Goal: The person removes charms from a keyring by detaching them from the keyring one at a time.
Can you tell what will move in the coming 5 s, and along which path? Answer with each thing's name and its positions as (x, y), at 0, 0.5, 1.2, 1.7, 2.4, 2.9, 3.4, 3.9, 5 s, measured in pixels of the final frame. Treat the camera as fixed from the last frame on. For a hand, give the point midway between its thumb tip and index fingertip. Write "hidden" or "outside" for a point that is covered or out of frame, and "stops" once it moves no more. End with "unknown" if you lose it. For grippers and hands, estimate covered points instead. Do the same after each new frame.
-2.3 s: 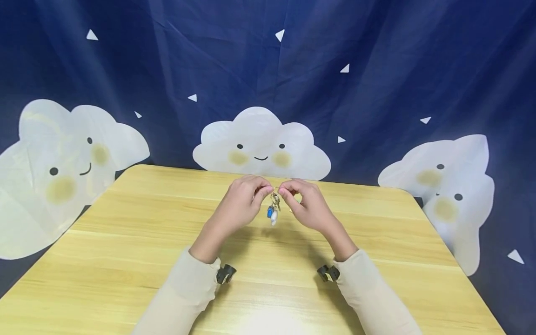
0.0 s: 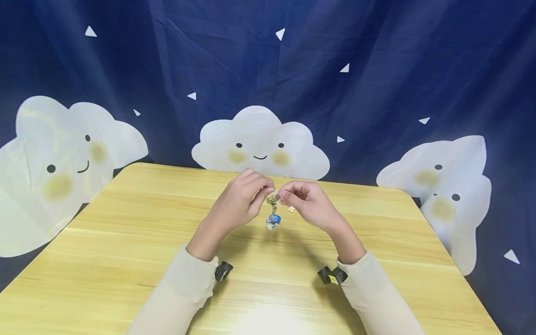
blue charm with small ring: (275, 219) (270, 214) (274, 211) (275, 211) (274, 210) (274, 210) (270, 209) (274, 208) (285, 201)
left hand: (271, 191) (269, 183) (271, 183) (272, 184) (270, 185) (269, 184) stops
right hand: (280, 198) (280, 193) (279, 191) (280, 190) (279, 191) (278, 191) (271, 196) (272, 195) (285, 187)

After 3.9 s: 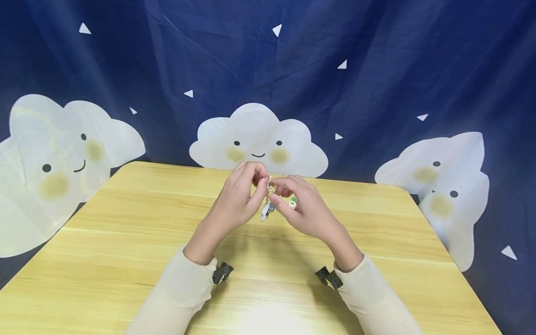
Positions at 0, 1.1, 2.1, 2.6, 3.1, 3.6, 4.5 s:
gold keyring with white astronaut charm: (269, 197) (270, 196) (273, 199) (279, 200) (277, 201) (280, 197) (275, 200)
blue charm with small ring: (271, 207) (282, 199) (289, 200) stops
left hand: (262, 179) (265, 180) (273, 183) stops
right hand: (269, 193) (282, 185) (287, 184) stops

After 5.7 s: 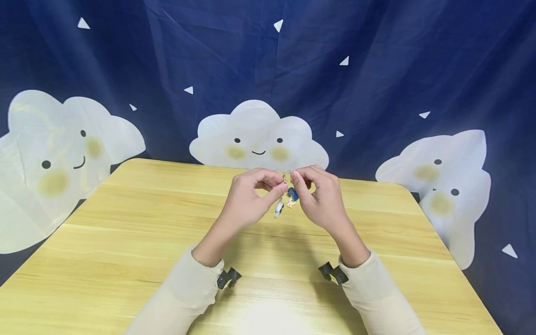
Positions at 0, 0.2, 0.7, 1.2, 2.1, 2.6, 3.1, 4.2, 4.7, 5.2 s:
gold keyring with white astronaut charm: (281, 197) (280, 198) (279, 199) (278, 195) (271, 191) stops
blue charm with small ring: (292, 194) (291, 194) (292, 194) (291, 194) (282, 198) (283, 198) stops
left hand: (283, 185) (284, 186) (283, 189) (275, 184) (266, 172) (267, 173) (270, 176) (273, 181) (272, 179) (274, 176)

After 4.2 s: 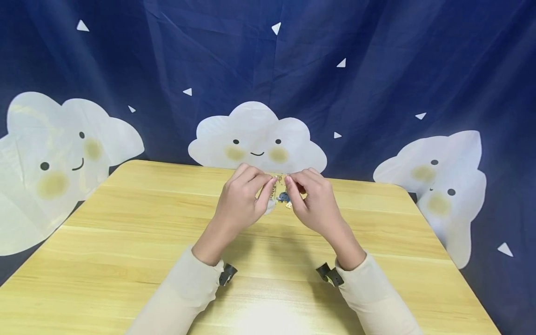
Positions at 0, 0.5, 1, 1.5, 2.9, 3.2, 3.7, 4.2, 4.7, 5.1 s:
blue charm with small ring: (284, 196) (285, 196) (285, 197) (283, 197) (282, 200) (282, 201) (279, 203) (280, 202) (281, 202) (280, 207)
left hand: (272, 181) (271, 179) (273, 177) (271, 175) (270, 175) (271, 175) (271, 176) (267, 173) stops
right hand: (286, 184) (286, 183) (287, 184) (285, 185) (284, 188) (283, 189) (282, 192) (283, 192) (284, 191) (282, 198)

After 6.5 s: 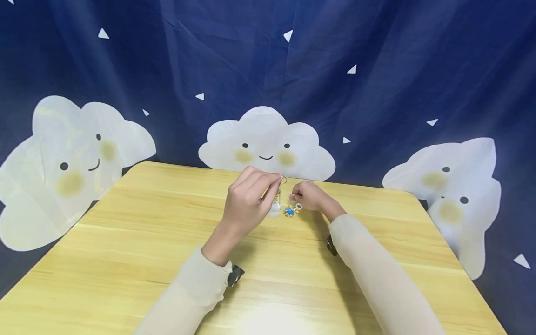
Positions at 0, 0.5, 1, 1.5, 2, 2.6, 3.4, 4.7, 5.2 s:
gold keyring with white astronaut charm: (277, 195) (277, 195) (276, 195) (276, 195) (278, 196) (284, 198) (291, 201) (285, 203) (282, 199)
left hand: (279, 178) (279, 178) (277, 177) (275, 177) (279, 179) (285, 184) (290, 186) (286, 191) (282, 184)
right hand: (291, 200) (290, 198) (292, 191) (293, 187) (292, 186) (292, 190) (298, 189) (291, 196) (291, 193)

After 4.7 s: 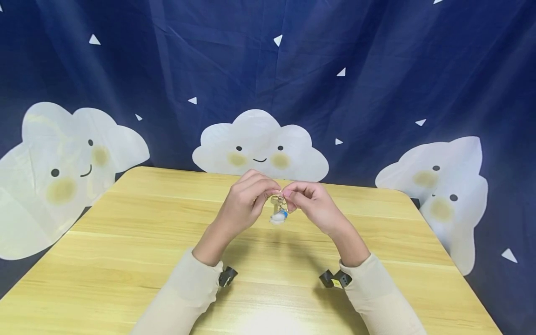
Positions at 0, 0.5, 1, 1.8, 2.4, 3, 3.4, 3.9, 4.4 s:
left hand: (278, 192) (274, 185) (276, 185) (276, 184) (274, 186) (272, 188) (269, 186) stops
right hand: (284, 197) (283, 194) (282, 196) (281, 195) (281, 195) (280, 195) (276, 197) (272, 200) (275, 201)

